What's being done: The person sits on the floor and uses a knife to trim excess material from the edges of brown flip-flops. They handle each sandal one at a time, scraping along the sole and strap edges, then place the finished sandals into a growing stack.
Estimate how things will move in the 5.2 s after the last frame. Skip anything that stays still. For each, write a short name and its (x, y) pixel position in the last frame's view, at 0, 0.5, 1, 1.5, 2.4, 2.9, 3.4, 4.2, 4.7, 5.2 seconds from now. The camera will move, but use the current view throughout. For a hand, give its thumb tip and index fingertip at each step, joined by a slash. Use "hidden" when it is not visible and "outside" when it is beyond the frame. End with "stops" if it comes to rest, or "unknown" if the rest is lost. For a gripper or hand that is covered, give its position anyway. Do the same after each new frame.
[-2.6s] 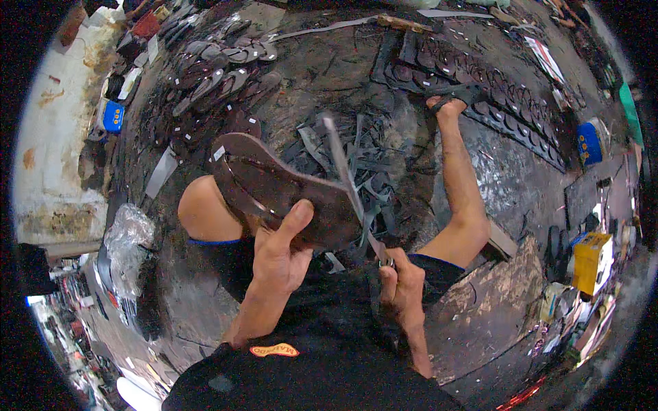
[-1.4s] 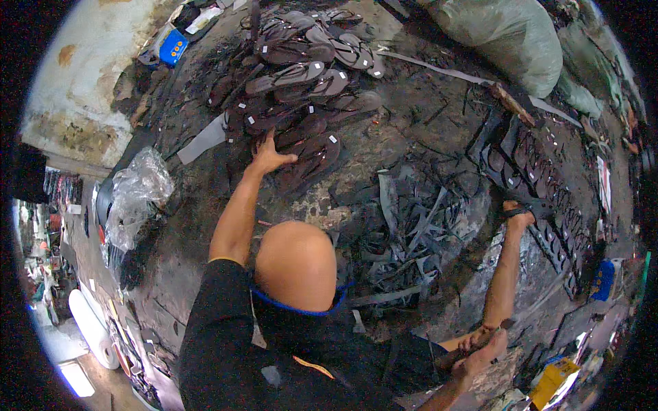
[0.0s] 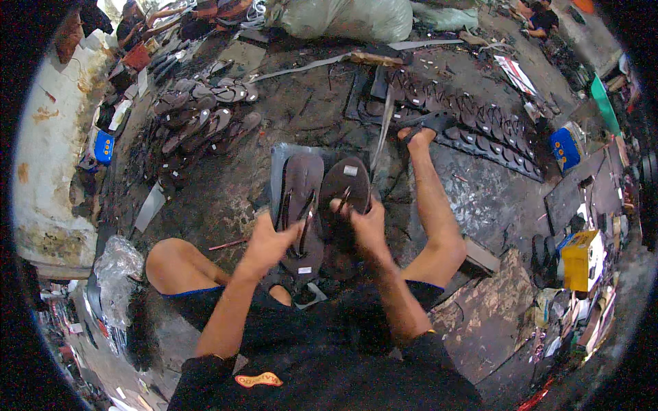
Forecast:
long knife: (381, 139) (386, 176) (336, 249) (322, 202) (333, 159) (342, 123) (365, 158) (246, 215) (291, 115) (329, 221)
brown flip-flop: (302, 216) (296, 211) (304, 201) (306, 201) (277, 197) (269, 211) (264, 286) (244, 282) (212, 233) (256, 191)
brown flip-flop: (344, 211) (332, 211) (339, 198) (340, 199) (311, 189) (316, 178) (321, 168) stops
left hand: (300, 226)/(298, 215) (309, 218)/(307, 223) (312, 208)/(319, 223) (314, 210)/(319, 221) (281, 210)/(285, 222) (278, 268)/(276, 263) (260, 227)/(269, 218) (246, 250)/(256, 245) (227, 189)/(243, 182) (266, 182)/(268, 177)
right hand: (340, 199)/(347, 192) (376, 210)/(374, 210) (336, 272)/(345, 278) (336, 244)/(346, 246) (292, 207)/(294, 203) (319, 154)/(303, 165) (344, 249)/(347, 234) (312, 245)/(312, 233) (308, 195)/(294, 179) (345, 271)/(353, 268)

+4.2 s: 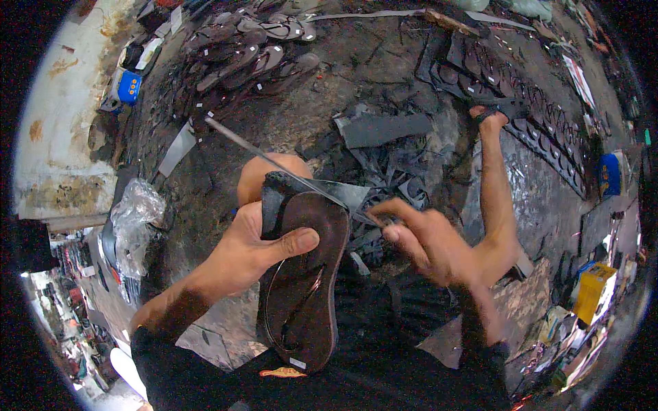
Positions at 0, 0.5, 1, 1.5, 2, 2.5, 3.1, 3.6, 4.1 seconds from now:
long knife: (303, 181) (404, 67) (397, 196) (351, 209) (306, 109) (450, 132) (355, 276) (296, 205) (440, 212)
brown flip-flop: (305, 279) (266, 214) (330, 157) (321, 195) (318, 218) (365, 237) (323, 306) (324, 286) (316, 162)
left hand: (314, 240)/(321, 228) (300, 157)/(316, 144) (349, 149)/(346, 140) (352, 226)/(345, 210) (342, 261)/(335, 237) (369, 253)/(354, 205) (313, 248)/(320, 239) (336, 250)/(335, 237) (343, 194)/(330, 161)
right hand: (386, 231)/(382, 213) (412, 181)/(387, 152) (405, 256)/(411, 252) (403, 266)/(407, 259) (366, 161)/(366, 161) (388, 193)/(392, 177) (394, 335)/(397, 329) (364, 226)/(363, 225) (441, 219)/(425, 216)

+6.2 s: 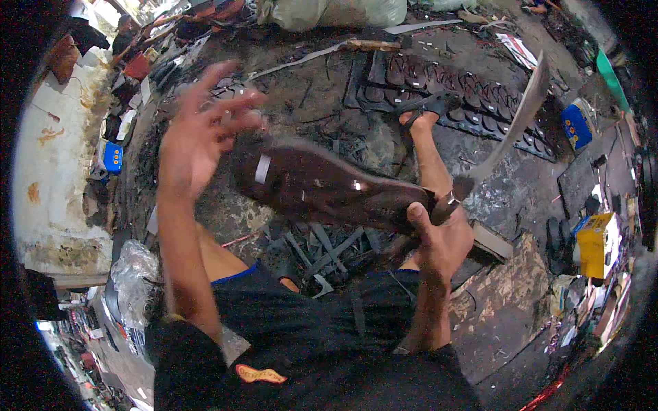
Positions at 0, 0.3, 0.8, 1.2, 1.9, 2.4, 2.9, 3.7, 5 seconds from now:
long knife: (504, 144) (362, 179) (291, 249) (279, 190) (343, 280) (268, 248) (216, 228) (329, 238) (222, 192)
brown flip-flop: (334, 190) (263, 195) (263, 215) (261, 230) (262, 286) (261, 306) (259, 300) (258, 217) (251, 260)
left hand: (292, 167)/(305, 148) (287, 214)/(282, 209) (258, 232)/(258, 218) (262, 246)/(262, 236) (236, 233)/(246, 225) (245, 265)/(247, 251) (255, 260)/(256, 237) (267, 212)/(264, 202) (265, 279)/(264, 261)
right hand: (400, 207)/(423, 186) (347, 256)/(343, 250) (334, 295)/(341, 290) (295, 198)/(305, 196) (335, 282)/(329, 272) (317, 292)/(322, 284) (278, 232)/(272, 206) (358, 291)/(361, 287) (280, 220)/(288, 219)

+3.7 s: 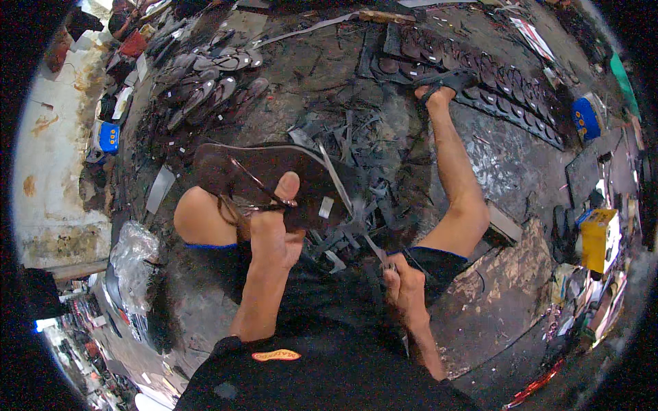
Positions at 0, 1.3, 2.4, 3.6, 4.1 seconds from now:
long knife: (352, 211) (237, 158) (304, 222) (343, 201) hidden
brown flip-flop: (272, 187) (264, 231) (280, 280) (264, 179) (261, 167)
left hand: (291, 181)/(286, 169) (287, 256)/(283, 236) (270, 229)/(276, 213) (281, 177)/(286, 166) (294, 199)/(278, 174)
right hand: (382, 268)/(384, 263) (304, 189)/(311, 188) (351, 268)/(360, 258) (370, 261)/(375, 252) (447, 192)/(427, 194)

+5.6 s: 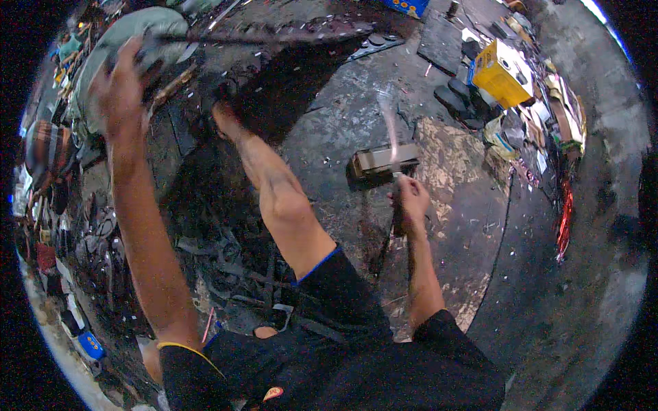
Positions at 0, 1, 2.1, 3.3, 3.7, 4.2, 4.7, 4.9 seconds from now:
long knife: (394, 144) (402, 149) (242, 262) (274, 145) (253, 246) (228, 274) (199, 228) (190, 226)
long sheet of flip-flops: (272, 51) (271, 89) (244, 166) (271, 139) (249, 159) (235, 174) (240, 172) (249, 158)
brown flip-flop: hidden (207, 137) (203, 243) (226, 239) (189, 251) (194, 270) (197, 268) (192, 283)
left hand: (132, 41)/(134, 43) (186, 158)/(166, 119) (211, 276)/(230, 286) (221, 244)/(234, 248) (193, 250)/(195, 259) (194, 267)/(199, 269) (195, 266)/(200, 264) (195, 283)/(199, 278)
right hand: (401, 177)/(400, 178) (404, 200)/(405, 180) (284, 303)/(293, 302) (275, 243)/(278, 257) (279, 292)/(278, 283) (246, 287)/(265, 290) (249, 267)/(247, 254) (234, 255)/(240, 245)

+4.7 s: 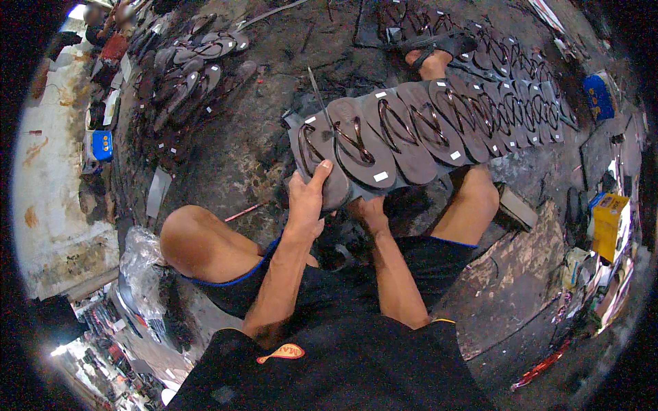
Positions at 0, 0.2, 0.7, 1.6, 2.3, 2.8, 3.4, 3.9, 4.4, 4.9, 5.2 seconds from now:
long knife: (329, 123) (334, 118) (362, 88) (320, 255) (335, 237) (346, 224) (245, 197) (310, 241) (246, 105) (330, 264) (301, 246)
long sheet of flip-flops: (442, 125) (456, 125) stops
brown flip-flop: (321, 164) (306, 176) (294, 226) (272, 313) (152, 128) (243, 214) (256, 234) (255, 236) (262, 247) (271, 318) (272, 317)
left hand: (324, 162)/(324, 162) (317, 180)/(314, 176) (281, 239)/(261, 207) (252, 271)/(261, 252) (203, 215)/(182, 196) (284, 231)/(269, 204) (297, 274)/(279, 246) (284, 276)/(265, 251) (298, 290)/(272, 259) (240, 266)/(257, 251) (264, 276)/(269, 256)
right hand: (346, 194)/(354, 182) (342, 173)/(352, 169) (304, 189)/(317, 168) (365, 302)/(374, 292) (365, 162)/(352, 173) (386, 283)/(392, 279) (318, 254)/(323, 248) (357, 288)/(362, 281) (259, 161)/(263, 169) (376, 315)/(376, 304) (376, 283)/(384, 272)

